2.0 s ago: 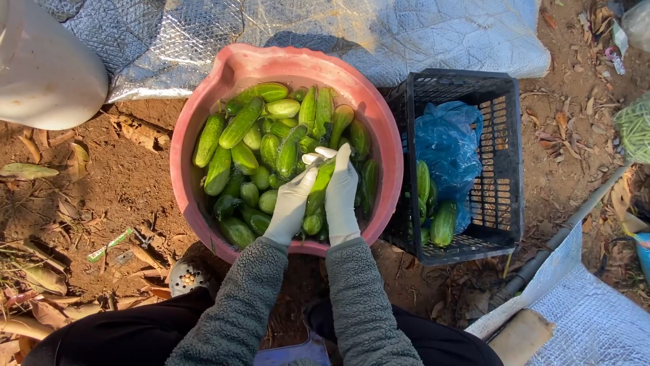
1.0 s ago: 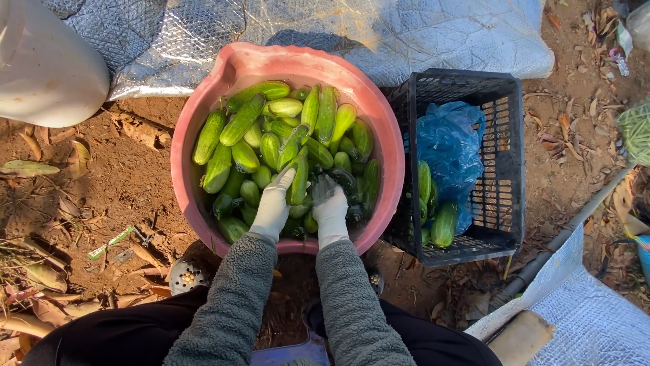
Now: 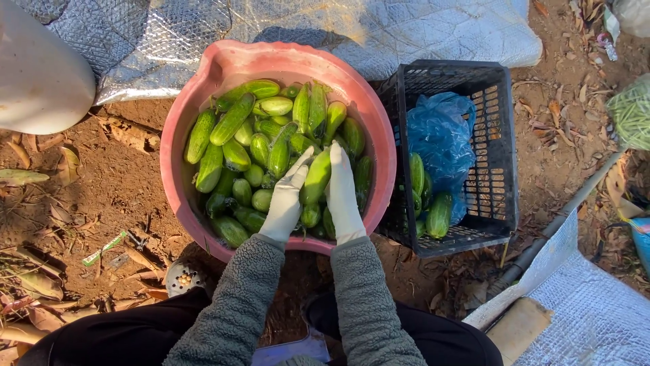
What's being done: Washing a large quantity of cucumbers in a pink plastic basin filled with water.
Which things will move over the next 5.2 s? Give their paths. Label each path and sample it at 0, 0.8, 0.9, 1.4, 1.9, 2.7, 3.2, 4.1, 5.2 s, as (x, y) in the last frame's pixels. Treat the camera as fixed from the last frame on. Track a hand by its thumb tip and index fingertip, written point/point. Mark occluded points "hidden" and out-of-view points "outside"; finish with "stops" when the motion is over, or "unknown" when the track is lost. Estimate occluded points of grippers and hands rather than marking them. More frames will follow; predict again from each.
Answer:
light green cucumber: (317, 177) (430, 203) (433, 201) (425, 217) stops
small green cucumber: hidden hidden hidden (307, 179) (309, 180) (299, 175) (299, 175) (296, 165) (309, 171)
left hand: (321, 168)/(321, 154) (296, 183)/(294, 168) (294, 185)/(293, 168) (301, 176)/(299, 166) (313, 189)/(297, 164) (303, 171)/(292, 162) (308, 182)/(298, 164) (299, 162)/(288, 155) (307, 159)/(305, 154)
right hand: (332, 146)/(336, 141) (415, 201)/(434, 206) (421, 198)/(438, 205) (305, 188)/(305, 163) (322, 166)/(320, 173) (319, 161)/(312, 170) (317, 165)/(310, 175) (325, 163)/(312, 162) (330, 142)/(323, 147)

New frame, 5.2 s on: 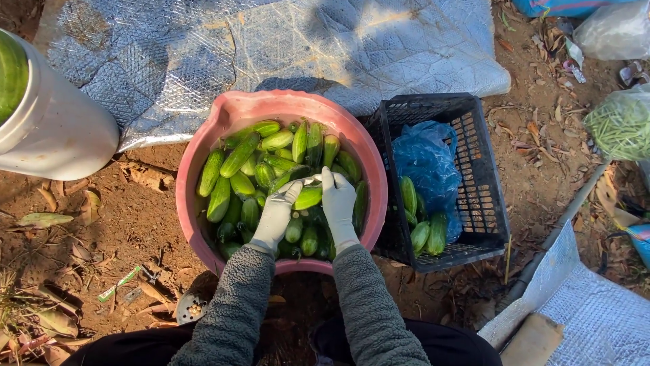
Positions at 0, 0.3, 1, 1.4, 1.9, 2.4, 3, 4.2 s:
small green cucumber: (308, 197) (301, 202) (306, 212) (307, 205) (316, 176) (292, 189) (291, 202) (301, 207)
left hand: (305, 186)/(304, 181) (301, 193)/(297, 185) (302, 193)/(294, 206) (319, 204)/(302, 198) (330, 178)/(322, 164) (288, 172)/(291, 179) (292, 210)/(291, 184) (313, 210)/(297, 195)
right hand: (325, 170)/(320, 175) (323, 192)/(314, 188) (311, 203)/(318, 210) (318, 196)/(316, 208) (330, 164)/(325, 175) (327, 198)/(316, 193) (297, 181)/(287, 173) (314, 195)/(312, 206)

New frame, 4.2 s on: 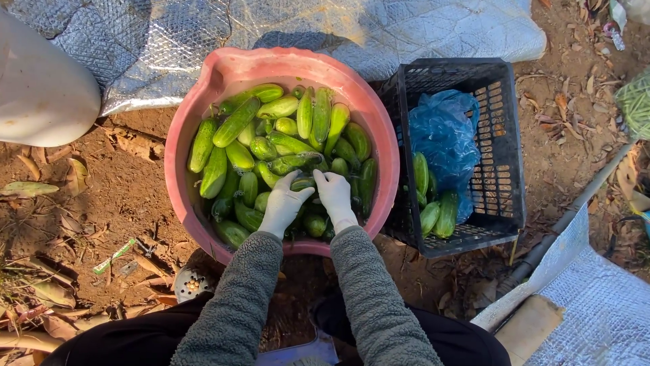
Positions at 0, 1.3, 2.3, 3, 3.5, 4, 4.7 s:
small green cucumber: (303, 184) (284, 162) (299, 173) (319, 183) (312, 193) (305, 183) (287, 174)
left hand: (315, 188)/(298, 171) (278, 160)/(274, 155) (295, 162)/(292, 155) (314, 179)/(308, 171) (307, 188)/(296, 179) (309, 172)/(301, 172) (288, 163)/(278, 160)
right hand: (316, 172)/(314, 183) (330, 182)/(323, 179) (308, 158)/(315, 138) (339, 162)/(329, 160) (321, 188)/(329, 190) (325, 171)/(316, 163) (311, 154)/(302, 148)

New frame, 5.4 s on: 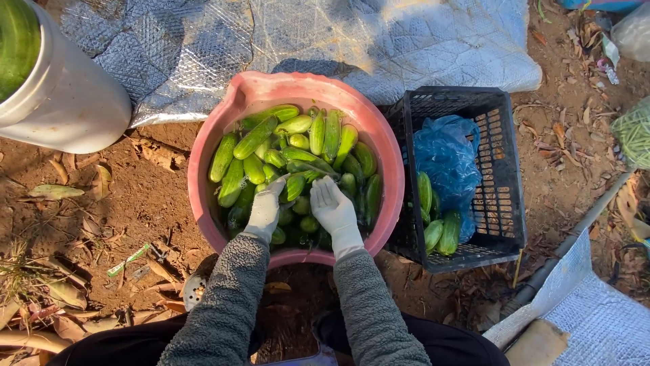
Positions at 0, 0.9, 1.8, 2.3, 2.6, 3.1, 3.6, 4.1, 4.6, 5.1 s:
small green cucumber: (295, 186) (316, 205) (318, 205) (310, 201) (309, 185) (298, 182) (304, 192) (310, 178) (324, 193) (320, 198)
left hand: (297, 189)/(297, 173) (312, 195)/(307, 188) (315, 200)/(307, 190) (321, 200)/(308, 192) (316, 177)/(308, 181) (309, 183)/(296, 178) (310, 195)/(298, 183) (310, 179)/(303, 176) (308, 193)/(316, 175) (314, 197)/(313, 186)
right hand: (332, 185)/(325, 181) (329, 197)/(325, 194) (333, 195)/(328, 201) (324, 191)/(322, 199) (336, 187)/(321, 188) (326, 173)/(319, 170) (328, 187)/(324, 188) (328, 181)/(338, 178) (313, 199)/(323, 186) (316, 202)/(323, 190)

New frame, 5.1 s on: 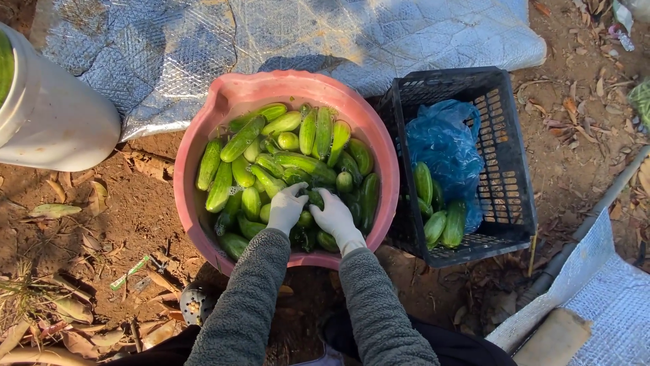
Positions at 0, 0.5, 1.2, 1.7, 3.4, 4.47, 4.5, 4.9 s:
small green cucumber: (315, 198) (319, 196) (307, 201) (314, 181) (300, 189) (311, 192) (312, 194) (294, 196)
left hand: (309, 197)/(308, 187) (302, 194)/(298, 198) (289, 209)/(299, 194) (306, 180)/(312, 162) (299, 202)/(293, 171) (316, 195)/(314, 175) (317, 197)/(313, 175) (295, 182)/(291, 176)
right hand: (309, 203)/(318, 190) (312, 195)/(319, 190) (310, 190)/(317, 195) (314, 175)/(319, 170) (333, 178)/(317, 176) (316, 156)/(310, 163) (320, 156)/(313, 162) (332, 180)/(320, 177)

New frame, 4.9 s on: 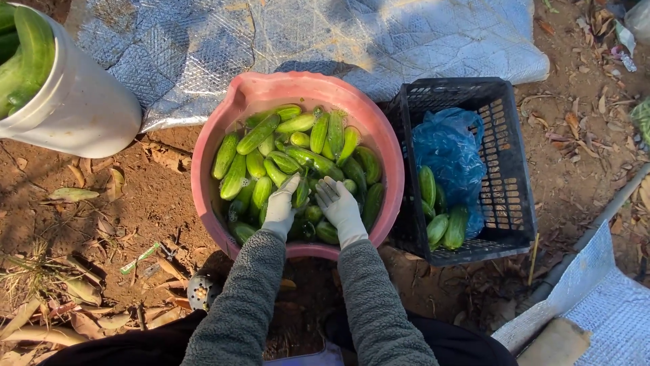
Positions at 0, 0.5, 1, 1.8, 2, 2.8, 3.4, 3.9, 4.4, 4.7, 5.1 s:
small green cucumber: (301, 192) (301, 197) (299, 194) (297, 189) (299, 192) (312, 190) (312, 189) (307, 187) (314, 192) (318, 196) (314, 188)
left hand: (302, 179)/(299, 174) (295, 184)/(294, 184) (318, 179)/(313, 177) (291, 174)/(294, 180) (292, 180)/(290, 177) (307, 196)/(314, 174) (313, 179)/(305, 173) (306, 185)/(302, 176) (319, 185)/(316, 177) (320, 180)/(322, 179) (316, 179)/(315, 177)
right hand: (337, 181)/(326, 177) (318, 175)/(309, 171) (311, 170)/(323, 151) (336, 183)/(326, 180) (334, 180)/(328, 178) (316, 165)/(316, 164) (341, 178)/(329, 176) (329, 171)/(320, 164) (317, 171)/(328, 149) (322, 169)/(325, 167) (345, 180)/(330, 175)

